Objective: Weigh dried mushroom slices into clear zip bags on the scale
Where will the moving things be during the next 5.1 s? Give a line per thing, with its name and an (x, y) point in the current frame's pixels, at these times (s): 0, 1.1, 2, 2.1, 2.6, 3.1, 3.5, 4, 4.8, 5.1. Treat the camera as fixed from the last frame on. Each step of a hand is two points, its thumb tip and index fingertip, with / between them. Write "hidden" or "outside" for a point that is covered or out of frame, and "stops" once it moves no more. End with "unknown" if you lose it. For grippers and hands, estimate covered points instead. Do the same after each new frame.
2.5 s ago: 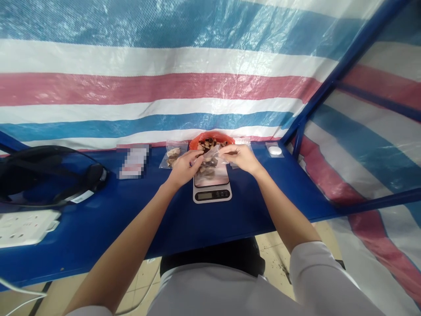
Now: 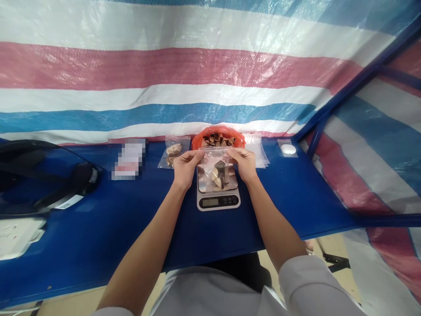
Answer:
left hand: (203, 153)/(203, 154) (213, 152)/(210, 155) (214, 155)/(211, 157) (215, 155)/(212, 157) (215, 155)/(212, 159) (216, 156)/(213, 156) (218, 157)/(215, 156) (214, 155)/(211, 158) stops
right hand: (228, 150)/(227, 152) (227, 149)/(227, 154) (223, 153)/(222, 154) (222, 153)/(221, 154) (224, 153)/(223, 154) (223, 155)/(220, 156) (223, 154)/(221, 157) (224, 153)/(222, 155) (221, 154)/(221, 158) (221, 154)/(221, 158)

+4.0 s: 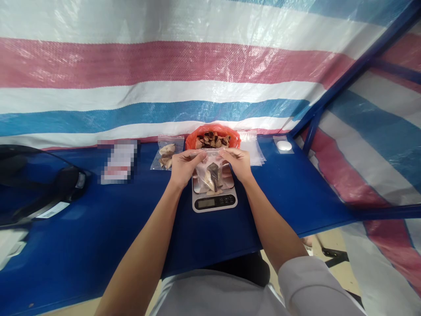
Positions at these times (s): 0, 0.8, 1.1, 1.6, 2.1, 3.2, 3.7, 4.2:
clear zip bag filled with mushroom slices: (211, 172) (215, 172) (215, 172) (213, 171) (210, 174) (182, 165) (160, 154) (156, 156)
left hand: (208, 153)/(205, 157) (209, 154)/(206, 156) (208, 153)/(206, 157) (204, 151)/(204, 157) (208, 154)/(207, 156) (168, 142)/(173, 146) (158, 165)/(158, 152) (158, 167)/(158, 151)
right hand: (219, 151)/(217, 153) (215, 152)/(215, 157) (215, 153)/(215, 157) (219, 150)/(219, 154) (215, 152)/(215, 157) (183, 151)/(183, 146) (160, 141)/(159, 141) unknown

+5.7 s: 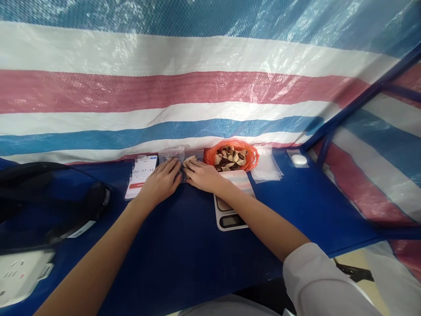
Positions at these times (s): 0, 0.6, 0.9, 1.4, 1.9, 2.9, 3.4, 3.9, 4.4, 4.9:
clear zip bag: hidden hidden hidden hidden hidden hidden hidden (265, 166) (275, 180) (241, 181)
left hand: (180, 174)/(182, 163) (200, 183)/(201, 172) (207, 184)/(205, 174) (207, 183)/(204, 171) (207, 184)/(206, 172) (207, 179)/(207, 169) (207, 179)/(205, 170) (207, 177)/(205, 170) (236, 167)/(235, 164) (234, 161)/(238, 161)
right hand: (186, 178)/(184, 168) (216, 182)/(209, 178) (252, 180)/(246, 174) (255, 181)/(250, 171) (255, 181)/(250, 171) (257, 170)/(253, 163) (257, 171)/(253, 170) (266, 166)/(262, 164) (271, 170)/(261, 166) (258, 161)/(249, 160)

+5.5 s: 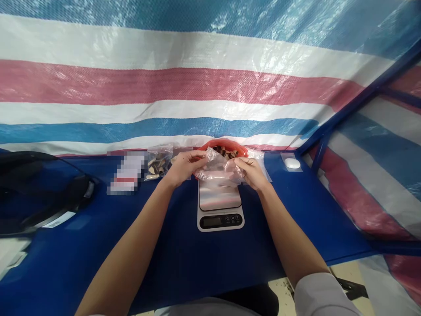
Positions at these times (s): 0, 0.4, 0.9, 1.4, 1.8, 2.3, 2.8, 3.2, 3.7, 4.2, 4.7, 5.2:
clear zip bag: (219, 169) (212, 172) (216, 172) (213, 185) (212, 182) (204, 182) (204, 181) (206, 179) (206, 179) (214, 173) stops
left hand: (212, 160)/(212, 158) (206, 161)/(208, 158) (203, 160)/(203, 163) (206, 162)/(204, 164) (207, 156)/(201, 170) (208, 159)/(205, 165) (213, 163)/(209, 168) (207, 164)/(202, 170) (211, 163)/(208, 154) (227, 181)/(208, 143) (222, 172)/(212, 155) (222, 175)/(216, 155)
right hand: (232, 159)/(227, 163) (212, 157)/(211, 160) (218, 156)/(217, 158) (214, 160)/(213, 161) (215, 157)/(212, 159) (208, 164)/(208, 166) (210, 166)/(211, 170) (215, 162)/(216, 166) (218, 164)/(218, 167) (217, 161)/(216, 162) (219, 159)/(220, 164) (216, 160)/(213, 162)

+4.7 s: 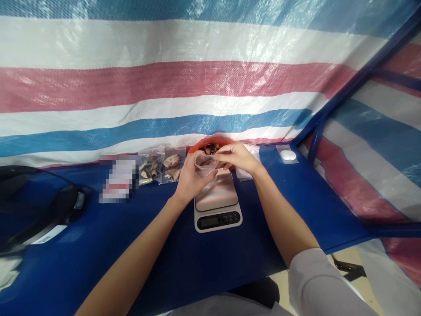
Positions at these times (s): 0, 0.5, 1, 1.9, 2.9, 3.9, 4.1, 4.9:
clear zip bag: (206, 173) (208, 173) (207, 172) (184, 170) (181, 169) (173, 167) (173, 167) (179, 169)
left hand: (216, 171)/(205, 154) (218, 174)/(209, 154) (213, 178)/(206, 150) (198, 160)/(189, 148) (195, 158)/(187, 146) (187, 155)/(178, 143) (187, 155)/(178, 143) (193, 158)/(186, 145)
right hand: (211, 158)/(213, 162) (208, 160)/(206, 162) (207, 162)/(206, 164) (210, 153)/(208, 154) (213, 153)/(214, 151) (200, 155)/(199, 157) (196, 160)/(197, 161) (202, 154)/(201, 152)

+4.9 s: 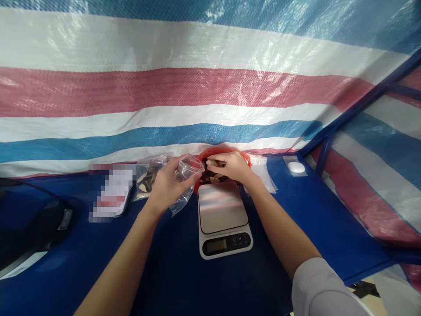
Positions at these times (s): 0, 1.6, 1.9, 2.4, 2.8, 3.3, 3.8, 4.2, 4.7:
clear zip bag: (185, 183) (198, 196) (198, 195) stops
pinch of dried mushroom slices: (207, 163) (203, 173) (203, 174) hidden hidden hidden hidden hidden hidden
left hand: (201, 172)/(192, 156) (217, 183)/(212, 165) (216, 182)/(207, 160) (212, 180)/(203, 157) (210, 177)/(199, 158) (212, 176)/(201, 156) (212, 176)/(202, 157) (212, 176)/(201, 158) (215, 179)/(205, 158)
right hand: (208, 165)/(207, 163) (207, 175)/(199, 176) (209, 175)/(201, 172) (226, 163)/(220, 161) (229, 165)/(226, 162) (228, 165)/(223, 160) (224, 169)/(221, 158) (228, 166)/(226, 166) (226, 165)/(223, 168)

